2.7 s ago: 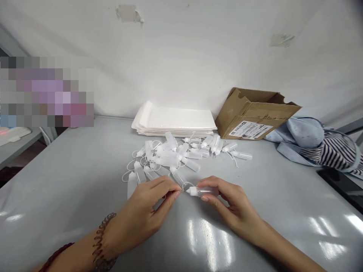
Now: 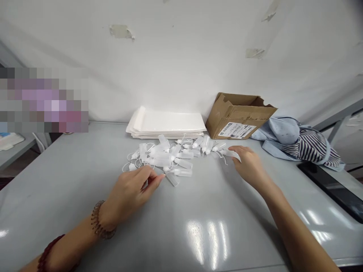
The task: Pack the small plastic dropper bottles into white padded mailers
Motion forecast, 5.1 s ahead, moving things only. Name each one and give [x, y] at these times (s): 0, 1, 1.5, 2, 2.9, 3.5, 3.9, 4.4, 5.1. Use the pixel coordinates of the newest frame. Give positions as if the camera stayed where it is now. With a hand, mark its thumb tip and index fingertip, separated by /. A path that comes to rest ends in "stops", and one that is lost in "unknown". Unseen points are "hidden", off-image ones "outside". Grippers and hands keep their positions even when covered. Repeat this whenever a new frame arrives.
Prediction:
small translucent dropper bottle: [233, 154] [197, 191] [197, 184] [195, 190] [192, 196] [192, 197] [192, 197] [191, 198] [193, 195]
left hand: [160, 176]/[151, 186] [171, 189]/[175, 168] [169, 186]/[170, 194] [172, 188]/[170, 194] [172, 190]/[175, 194] [173, 189]/[176, 193] [172, 191]/[175, 197] [169, 193]/[175, 201] [173, 192]/[177, 198]
right hand: [235, 157]/[227, 151] [199, 197]/[191, 188] [200, 186]/[190, 188] [195, 189]/[186, 194] [192, 196]/[182, 197] [191, 196]/[181, 197] [191, 198]/[185, 204] [191, 201]/[185, 208] [192, 198]/[181, 197]

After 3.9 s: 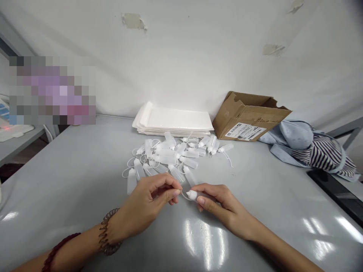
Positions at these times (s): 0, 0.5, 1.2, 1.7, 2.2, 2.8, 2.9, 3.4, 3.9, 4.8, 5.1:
small translucent dropper bottle: [199, 197] [197, 198] [199, 196] [198, 197] [198, 199] [192, 195] [185, 196] [172, 220] stops
small translucent dropper bottle: [226, 147] [226, 147] [226, 147] [226, 147] [226, 147] [226, 147] [226, 147] [227, 150] [227, 159] [210, 186] [203, 194]
left hand: [177, 190]/[180, 195] [174, 191]/[180, 199] [179, 190]/[182, 196] [178, 193]/[182, 200] [179, 195]/[183, 202] [174, 189]/[173, 196] [173, 186]/[170, 193] [169, 173]/[167, 174] [171, 175]/[169, 179] [181, 190]/[180, 198] [181, 193]/[181, 201]
right hand: [197, 198]/[190, 203] [196, 201]/[189, 207] [198, 198]/[186, 196] [198, 201]/[186, 199] [196, 202]/[185, 200] [210, 180]/[201, 180] [224, 162]/[217, 161] [230, 155]/[219, 149] [222, 160]/[219, 156] [200, 192]/[199, 184] [196, 201]/[191, 192]

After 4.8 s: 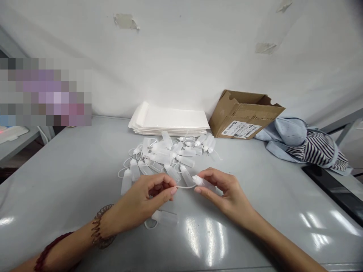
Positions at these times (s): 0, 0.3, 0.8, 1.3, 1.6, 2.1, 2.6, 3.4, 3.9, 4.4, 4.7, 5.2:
small translucent dropper bottle: [205, 184] [198, 192] [197, 194] [196, 196] [194, 198] [199, 191] [195, 196] [195, 197] [196, 196] [185, 190] stops
small translucent dropper bottle: [212, 145] [212, 145] [212, 145] [212, 145] [212, 145] [212, 145] [212, 145] [212, 145] [212, 145] [219, 148] [220, 152] [208, 171]
left hand: [177, 189]/[176, 196] [177, 191]/[178, 199] [176, 192]/[178, 198] [175, 197]/[177, 204] [174, 200]/[179, 206] [173, 191]/[179, 190] [174, 194]/[178, 200] [174, 195]/[178, 202] [174, 196]/[175, 202] [167, 177]/[166, 183] [166, 177]/[167, 177] [167, 178]/[169, 178]
right hand: [196, 189]/[195, 182] [192, 199]/[187, 190] [191, 201]/[186, 193] [195, 203]/[186, 194] [194, 205]/[183, 196] [196, 198]/[187, 188] [192, 203]/[184, 192] [191, 204]/[182, 195] [191, 195]/[184, 193] [220, 154]/[213, 143] [219, 155]/[210, 149] [211, 169]/[201, 167]

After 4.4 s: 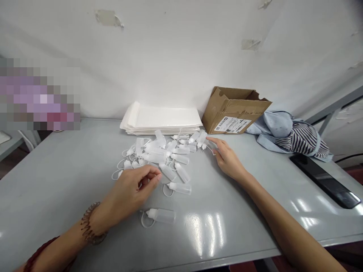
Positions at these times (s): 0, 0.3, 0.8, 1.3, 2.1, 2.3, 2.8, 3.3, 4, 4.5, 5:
small translucent dropper bottle: [212, 144] [213, 148] [201, 167] [192, 181] [192, 189] [192, 190] [192, 190] [193, 191] [192, 195] [193, 193] [190, 197]
left hand: [162, 176]/[161, 181] [161, 176]/[162, 175] [162, 177]/[164, 177] [168, 185]/[171, 183] [171, 191]/[176, 193] [171, 191]/[177, 194] [171, 192]/[177, 195] [172, 193]/[176, 197] [172, 198]/[179, 200] [170, 196]/[175, 200] [169, 196]/[174, 201]
right hand: [214, 150]/[207, 139] [213, 151]/[204, 145] [204, 165]/[195, 163] [196, 180]/[188, 177] [189, 188]/[182, 191] [188, 188]/[181, 192] [188, 189]/[181, 193] [187, 192]/[180, 194] [186, 196]/[179, 198] [186, 193]/[178, 193] [184, 196]/[173, 196]

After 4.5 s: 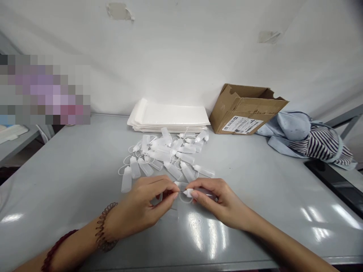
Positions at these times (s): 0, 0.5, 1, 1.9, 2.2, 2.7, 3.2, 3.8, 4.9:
small translucent dropper bottle: [199, 194] [196, 199] [195, 193] [195, 192] [182, 185] [173, 179] stops
small translucent dropper bottle: [205, 171] [205, 171] [205, 171] [205, 171] [205, 171] [206, 171] [201, 179] [193, 185] [192, 187]
left hand: [175, 196]/[179, 200] [173, 196]/[178, 201] [176, 192]/[182, 193] [175, 192]/[177, 198] [164, 180]/[162, 188] [164, 175]/[162, 182] [179, 205]/[181, 208] [171, 189]/[176, 195] [173, 191]/[178, 197]
right hand: [192, 194]/[183, 193] [189, 197]/[178, 196] [189, 193]/[179, 191] [189, 195]/[183, 189] [200, 176]/[196, 163] [203, 172]/[199, 167] [197, 181]/[199, 175] [193, 190]/[190, 182] [195, 188]/[188, 181]

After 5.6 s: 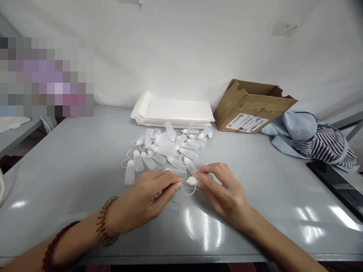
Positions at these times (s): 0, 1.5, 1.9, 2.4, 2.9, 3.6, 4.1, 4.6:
small translucent dropper bottle: [197, 182] [196, 186] [196, 187] [200, 186] [198, 184] [189, 184] stops
left hand: [177, 185]/[182, 190] [178, 185]/[182, 191] [178, 187]/[183, 192] [179, 189]/[191, 186] [179, 184]/[183, 190] [170, 170]/[172, 177] [167, 166]/[168, 159] [166, 167]/[169, 164]
right hand: [205, 182]/[193, 175] [200, 190]/[190, 180] [200, 190]/[190, 180] [202, 190]/[192, 180] [200, 189]/[190, 178] [217, 162]/[213, 157] [216, 154]/[211, 145] [211, 136]/[198, 132]

